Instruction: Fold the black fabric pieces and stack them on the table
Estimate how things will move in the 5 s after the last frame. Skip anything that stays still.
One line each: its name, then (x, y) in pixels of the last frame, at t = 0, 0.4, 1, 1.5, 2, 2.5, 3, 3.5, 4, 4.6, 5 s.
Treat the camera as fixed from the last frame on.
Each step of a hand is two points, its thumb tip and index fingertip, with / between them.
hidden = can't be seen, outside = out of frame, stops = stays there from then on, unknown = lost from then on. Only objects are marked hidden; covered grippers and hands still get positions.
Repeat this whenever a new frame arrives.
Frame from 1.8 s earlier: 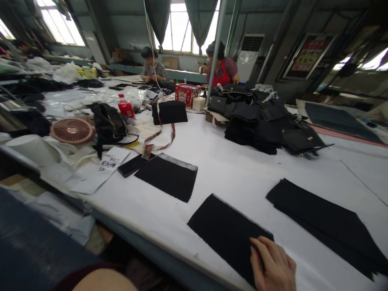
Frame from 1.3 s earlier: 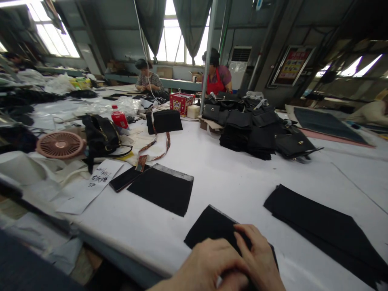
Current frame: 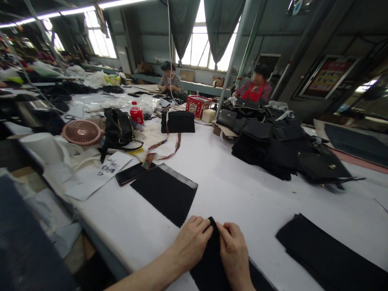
black fabric piece: (221, 265) (218, 262) (215, 252) (214, 252) (213, 251) (214, 255) (219, 259) (223, 268) (228, 277) outside outside
left hand: (210, 236)/(214, 233) (207, 231)/(215, 224) (207, 231)/(216, 220) (207, 231)/(216, 220) (207, 231)/(215, 219) (208, 233)/(215, 222) (207, 225)/(216, 215) (208, 231)/(219, 220) (215, 233)/(225, 222) (222, 243)/(233, 235) (227, 252)/(241, 245)
right hand: (222, 232)/(216, 223) (220, 235)/(213, 223) (217, 235)/(212, 220) (217, 236)/(211, 221) (218, 236)/(212, 221) (217, 235)/(211, 223) (220, 227)/(215, 217) (228, 240)/(222, 229) (235, 246)/(227, 234) (247, 263)/(237, 250) (258, 277)/(246, 261)

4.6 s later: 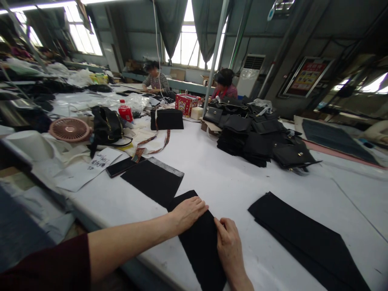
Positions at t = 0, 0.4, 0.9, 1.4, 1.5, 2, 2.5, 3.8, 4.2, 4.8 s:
black fabric piece: (200, 235) (200, 238) (200, 240) (201, 239) (201, 239) (202, 240) (203, 237) hidden (291, 224) (291, 224)
left hand: (201, 215)/(210, 208) (204, 220)/(215, 215) (212, 230)/(223, 225) (215, 240)/(229, 235) (216, 240)/(230, 236) (221, 249)/(236, 243) (218, 246)/(234, 240) (204, 195)/(205, 187) (169, 182)/(168, 183) (129, 156)/(133, 161)
right hand: (220, 228)/(213, 219) (227, 236)/(219, 226) (234, 244)/(224, 234) (240, 253)/(229, 241) (241, 256)/(231, 245) (247, 266)/(236, 250) (249, 273)/(237, 246) unknown

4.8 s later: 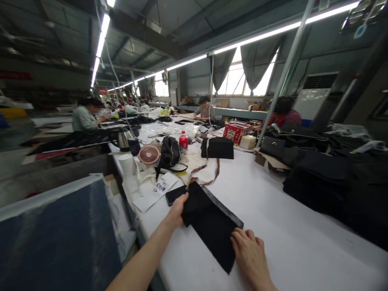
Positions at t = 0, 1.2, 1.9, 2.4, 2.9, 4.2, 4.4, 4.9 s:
black fabric piece: (212, 222) outside outside outside outside outside outside outside
left hand: (191, 193)/(193, 199) outside outside outside outside outside/(284, 288) outside/(285, 286) outside/(283, 284)
right hand: (235, 238)/(231, 240) outside outside outside outside outside/(277, 284) stops

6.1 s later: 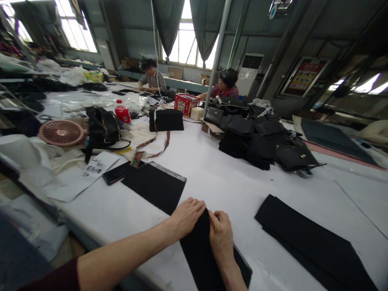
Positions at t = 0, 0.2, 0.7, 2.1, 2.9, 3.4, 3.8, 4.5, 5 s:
black fabric piece: (208, 249) (208, 250) (208, 253) (210, 260) (210, 261) (212, 262) stops
left hand: (199, 218)/(207, 208) (200, 219)/(208, 208) (202, 222)/(212, 211) (212, 238)/(226, 233) (222, 253)/(238, 249) (228, 264)/(245, 259) (232, 268)/(247, 261) (235, 276)/(254, 270) (235, 274)/(255, 271)
right hand: (213, 219)/(208, 211) (213, 220)/(209, 211) (220, 230)/(214, 219) (236, 254)/(228, 240) (249, 273)/(238, 257) (254, 280)/(243, 263) (257, 285)/(246, 271) outside/(253, 279) outside/(263, 282)

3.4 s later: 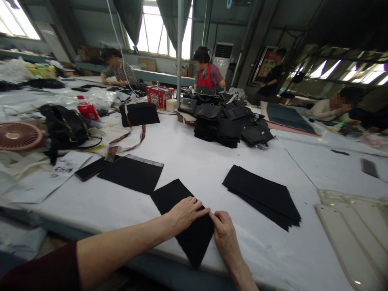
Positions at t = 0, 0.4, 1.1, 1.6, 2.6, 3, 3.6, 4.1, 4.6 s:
black fabric piece: (184, 217) (185, 217) (185, 217) (185, 217) (184, 211) (184, 209) (185, 215) stops
left hand: (197, 216)/(209, 209) (200, 218)/(211, 211) (203, 223)/(216, 215) (202, 221)/(216, 215) unknown
right hand: (215, 220)/(208, 213) (217, 223)/(210, 217) (223, 230)/(215, 220) (227, 230)/(221, 219) unknown

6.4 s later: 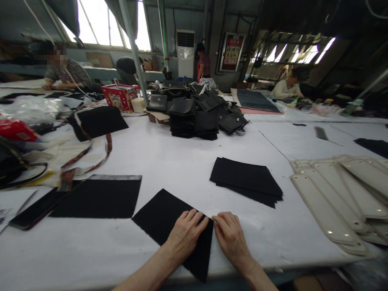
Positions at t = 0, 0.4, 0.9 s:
right hand: (218, 223)/(212, 219) (217, 226)/(209, 220) (221, 231)/(211, 220)

